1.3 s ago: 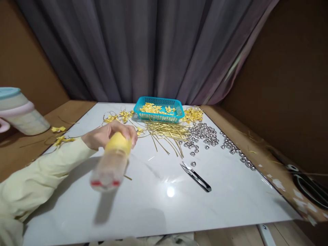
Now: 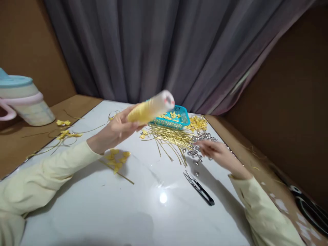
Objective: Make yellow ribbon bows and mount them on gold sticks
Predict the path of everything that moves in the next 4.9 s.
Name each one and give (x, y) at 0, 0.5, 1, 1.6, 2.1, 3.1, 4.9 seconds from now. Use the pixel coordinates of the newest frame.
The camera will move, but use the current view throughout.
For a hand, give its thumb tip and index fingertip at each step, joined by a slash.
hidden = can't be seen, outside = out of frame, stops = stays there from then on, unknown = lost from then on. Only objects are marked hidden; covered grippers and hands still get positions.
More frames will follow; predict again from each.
spool of yellow thread: (150, 109) (164, 164) (164, 146) (161, 154) (149, 125) (139, 131) (135, 138)
left hand: (144, 125)/(149, 110) (152, 163)/(167, 153) (161, 149)/(157, 147) (151, 160)/(158, 156) (147, 134)/(154, 133) (146, 140)/(141, 132) (135, 138)/(137, 134)
right hand: (202, 145)/(195, 148) (191, 122)/(185, 126) (182, 161)/(171, 164) (193, 138)/(188, 144) (205, 148)/(196, 149) (194, 149)/(194, 159) (164, 146)/(161, 154)

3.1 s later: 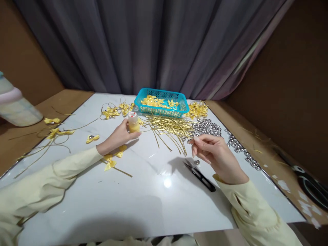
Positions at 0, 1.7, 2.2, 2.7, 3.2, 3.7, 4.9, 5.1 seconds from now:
spool of yellow thread: (133, 123) (130, 131) stops
left hand: (142, 132)/(137, 124) (130, 131)/(132, 126) (161, 176)/(156, 152) (154, 211)/(156, 178) (145, 243)/(151, 199) (120, 231)/(128, 217) (85, 225)/(108, 212) (103, 168)/(110, 171)
right hand: (193, 138)/(194, 148) (159, 137)/(156, 146) (162, 120)/(154, 127) (164, 119)/(153, 123) (162, 134)/(150, 122) (157, 134)/(148, 125) (156, 129)/(149, 123) (156, 126)/(149, 120)

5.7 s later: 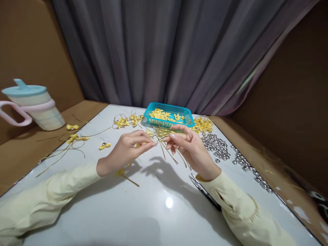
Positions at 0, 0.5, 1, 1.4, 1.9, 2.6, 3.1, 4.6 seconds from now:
thin sewing needle: hidden (150, 141) (149, 154) (152, 154) (152, 155) (153, 157) (154, 159) (154, 160)
left hand: (154, 143)/(154, 147) (147, 139)/(147, 146) (152, 146)/(147, 156) (153, 146)/(152, 153) (157, 156)/(157, 161) (156, 149)/(150, 161) (155, 148)/(152, 158) (156, 150)/(151, 159)
right hand: (172, 136)/(172, 129) (163, 152)/(161, 154) (163, 154)/(159, 156) (166, 154)/(162, 150) (167, 150)/(166, 147) (166, 155)/(167, 151) (164, 162)/(165, 157) (161, 163)/(160, 164)

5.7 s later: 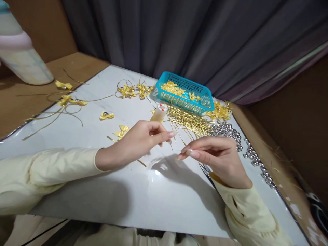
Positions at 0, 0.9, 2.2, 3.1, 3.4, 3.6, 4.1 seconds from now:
right hand: (185, 153)/(185, 153) (186, 154)/(185, 154) (184, 156)/(182, 159) (181, 162)/(179, 166) (178, 163)/(178, 167) (178, 164)/(178, 168) (175, 165)/(175, 170)

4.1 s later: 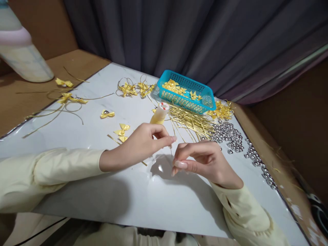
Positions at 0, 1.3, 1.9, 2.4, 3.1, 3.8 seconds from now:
right hand: (177, 165)/(176, 170) (171, 168)/(177, 173) (180, 155)/(180, 150) (177, 156)/(181, 150) (170, 154)/(179, 146) (173, 145)/(174, 149)

